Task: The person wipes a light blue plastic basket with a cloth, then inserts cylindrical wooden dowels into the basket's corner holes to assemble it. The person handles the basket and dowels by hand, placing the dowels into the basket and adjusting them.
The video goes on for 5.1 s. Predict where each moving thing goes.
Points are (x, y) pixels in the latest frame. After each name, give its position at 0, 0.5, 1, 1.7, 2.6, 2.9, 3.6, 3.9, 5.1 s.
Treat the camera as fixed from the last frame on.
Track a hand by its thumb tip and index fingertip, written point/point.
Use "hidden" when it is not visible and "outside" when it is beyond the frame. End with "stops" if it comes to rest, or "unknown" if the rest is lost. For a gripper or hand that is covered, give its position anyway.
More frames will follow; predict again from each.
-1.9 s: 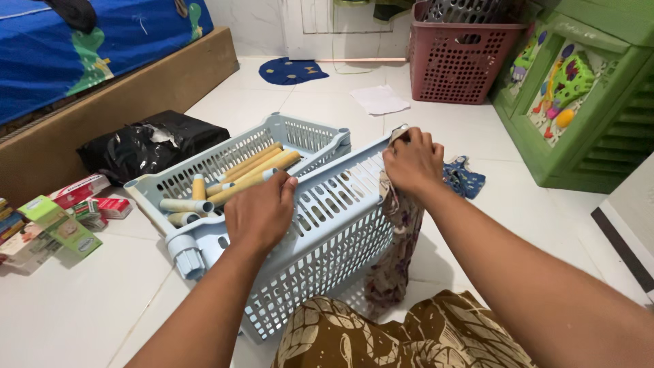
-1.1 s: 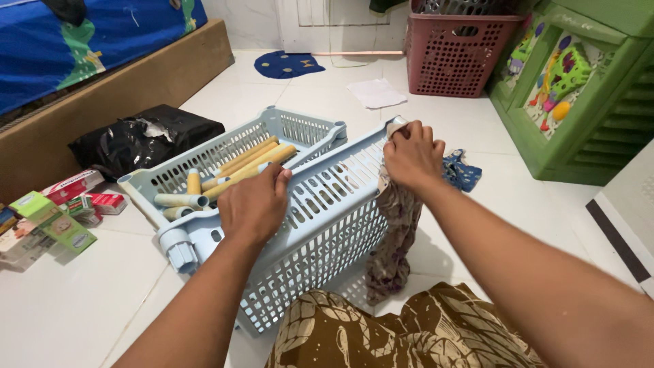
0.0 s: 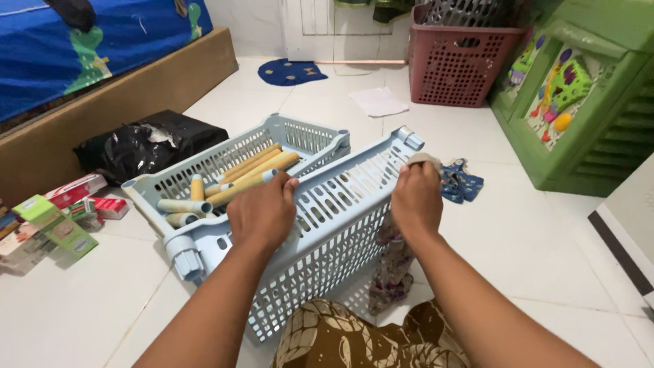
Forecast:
empty light blue plastic basket: (309, 235) (309, 232) (310, 234) (312, 237) (319, 232) (318, 230) (319, 237) (315, 237) (359, 239)
beige floral cloth: (394, 245) (367, 213) (395, 219) (379, 260) (347, 286) (296, 290) (405, 240) (419, 219) (498, 216)
left hand: (292, 180)/(288, 187) (291, 177)/(289, 183) (291, 173)/(289, 183) (293, 176)/(291, 183) (295, 168)/(290, 166) (293, 168)/(287, 166) (310, 189)/(302, 193) (300, 201)/(295, 192) (485, 83)/(444, 128)
right hand: (404, 168)/(405, 174) (335, 223)/(336, 217) (354, 210)/(356, 208) (385, 202)/(379, 187) (280, 278)/(278, 269) (295, 260)/(288, 254) (442, 163)/(440, 164) (469, 140)/(456, 141) (544, 84)/(531, 65)

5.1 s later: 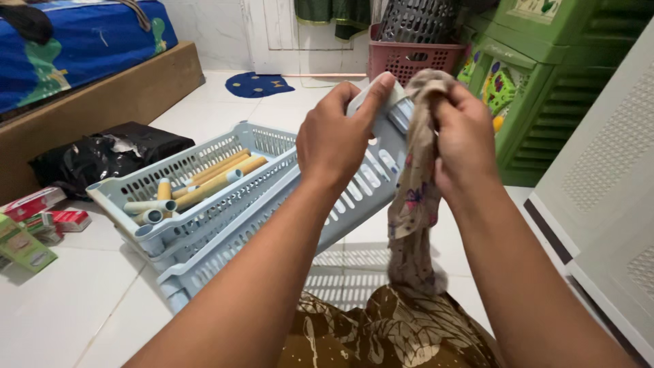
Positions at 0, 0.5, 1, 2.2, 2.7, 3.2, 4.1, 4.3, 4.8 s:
empty light blue plastic basket: (307, 210) (337, 182) (313, 176) (311, 177) (312, 181) (314, 178) (317, 178) (317, 177) (306, 177)
beige floral cloth: (417, 189) (365, 213) (300, 196) (305, 197) (309, 197) (311, 194) (312, 198) (309, 197) (297, 199)
left hand: (387, 83)/(369, 120) (250, 80)/(287, 92) (209, 86)/(249, 105) (207, 90)/(250, 114) (210, 90)/(250, 113) (211, 93)/(254, 116) (214, 91)/(256, 116) (213, 93)/(257, 117) (207, 92)/(252, 115)
right hand: (437, 87)/(428, 73) (318, 141)/(321, 121) (262, 123)/(253, 107) (261, 115)/(256, 108) (281, 114)/(273, 105) (270, 105)/(254, 105) (268, 114)/(260, 112) (276, 109)/(265, 110) (284, 111)/(266, 111)

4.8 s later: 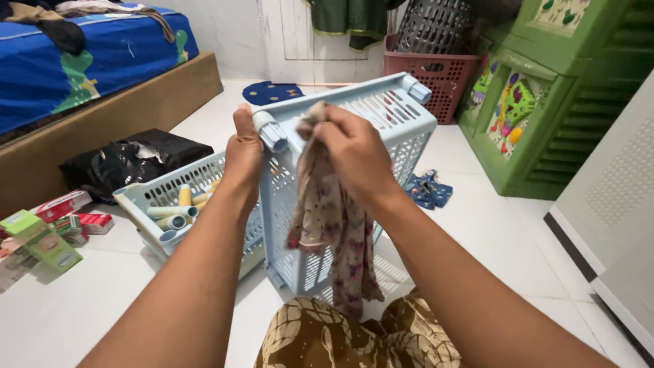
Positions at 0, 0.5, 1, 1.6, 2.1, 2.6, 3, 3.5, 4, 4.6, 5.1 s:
empty light blue plastic basket: (335, 189) (344, 188) (345, 190) (342, 190) (328, 194) (307, 195) (311, 193) (313, 195) (311, 191) (308, 195) (313, 193)
beige floral cloth: (332, 213) (329, 216) (344, 223) (357, 211) (391, 149) (381, 200) (375, 203) (378, 187) (378, 183) (380, 199) (292, 215)
left hand: (245, 107)/(284, 129) (251, 107)/(290, 127) (254, 107)/(294, 133) (246, 109)/(282, 134) (224, 111)/(259, 132) (204, 111)/(242, 130) (203, 109)/(242, 132) (201, 107)/(241, 130) stops
right hand: (322, 127)/(304, 126) (291, 144)/(287, 124) (315, 135)/(306, 135) (344, 127)/(350, 121) (309, 141)/(303, 128) (323, 118)/(312, 105) (316, 120)/(310, 130) (373, 99)/(380, 93) (379, 104)/(384, 89) (382, 114)/(379, 102) (307, 172)/(310, 144)

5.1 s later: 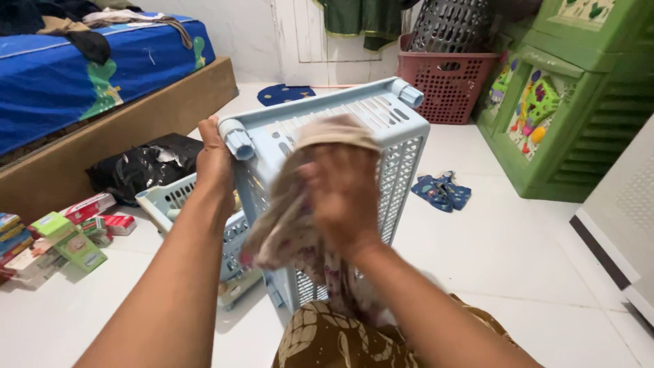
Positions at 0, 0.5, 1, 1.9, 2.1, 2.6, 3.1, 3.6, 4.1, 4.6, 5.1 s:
empty light blue plastic basket: (322, 194) (331, 176) (322, 181) (305, 177) (307, 178) (300, 177) (315, 178) (307, 177) (305, 176) (303, 180) (300, 173)
beige floral cloth: (301, 215) (364, 215) (370, 231) (361, 225) (366, 259) (356, 205) (383, 254) (378, 245) (379, 244) (403, 261) (407, 258)
left hand: (210, 114)/(247, 132) (246, 110)/(282, 137) (233, 119)/(268, 144) (204, 122)/(240, 144) (205, 120)/(242, 144) (205, 122)/(240, 145) (215, 123)/(247, 145) (211, 126)/(242, 150) (206, 128)/(239, 148) (215, 161)/(237, 169) (239, 204)/(222, 190)
right hand: (315, 172)/(318, 145) (364, 164)/(367, 151) (361, 205)/(349, 216) (348, 213)/(354, 204) (359, 223)/(352, 229) (326, 131)/(329, 125) (373, 211)/(369, 213) (368, 198)/(371, 199) (373, 209)/(372, 202) (434, 255)/(443, 258) (448, 235)/(447, 222)

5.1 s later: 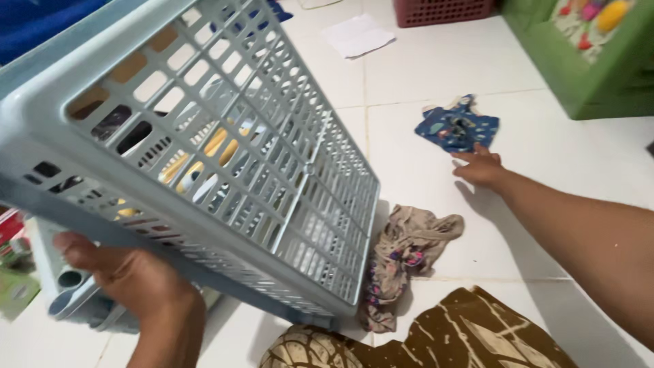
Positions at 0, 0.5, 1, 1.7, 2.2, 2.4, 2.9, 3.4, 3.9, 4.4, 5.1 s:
empty light blue plastic basket: (209, 153) (209, 163) (230, 166) (205, 177) (211, 178) (215, 196) (213, 185) (211, 179) (222, 186) (224, 203) (241, 203)
dark blue patterned cloth: (458, 127) (449, 158) (442, 209) (205, 285) (193, 166) (247, 82) (297, 200) (293, 253) (135, 165) (103, 117) (246, 44)
left hand: (71, 257)/(75, 212) (80, 228)/(100, 197) (1, 169)/(99, 158) outside/(56, 116) outside/(58, 109) outside/(58, 116) outside/(64, 112) outside/(75, 113) outside/(110, 103) (25, 80)/(123, 103) (26, 65)/(133, 89)
right hand: (455, 174)/(454, 156) (439, 200)/(442, 174) (457, 177)/(475, 186) (261, 197)/(289, 143) (230, 120)/(227, 68) (251, 53)/(255, 8) (322, 143)/(331, 113) (326, 171)/(318, 170) (231, 125)/(244, 67) (164, 105)/(229, 55) (236, 13)/(252, 27)

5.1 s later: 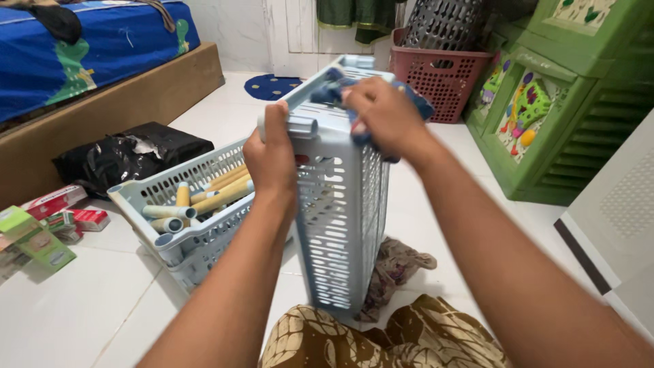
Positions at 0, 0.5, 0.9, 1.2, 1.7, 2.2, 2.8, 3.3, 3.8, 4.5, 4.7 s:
empty light blue plastic basket: (337, 184) (324, 184) (305, 202) (313, 197) (315, 202) (330, 206) (340, 190) (317, 244) (264, 240) (241, 269) (243, 275)
dark blue patterned cloth: (373, 107) (325, 125) (355, 114) (311, 129) (427, 104) (404, 102) (449, 109) (401, 156) (382, 174) (348, 197) (338, 191)
left hand: (276, 98)/(296, 117) (250, 96)/(268, 116) (214, 119)/(234, 143) (209, 119)/(236, 139) (209, 122)/(230, 148) (223, 130)/(247, 135) (279, 95)/(277, 114) (201, 133)/(232, 193) (122, 175)/(156, 198) (73, 276)/(99, 272) (85, 241)/(124, 250)
right hand: (351, 94)/(349, 101) (324, 126)/(305, 119) (364, 111)/(358, 101) (264, 160)/(261, 144) (443, 68)/(450, 63) (386, 101)/(376, 87) (445, 72)/(466, 66) (414, 80)/(414, 98) (353, 176)/(354, 165) (313, 204)/(316, 186) (313, 204)/(316, 182)

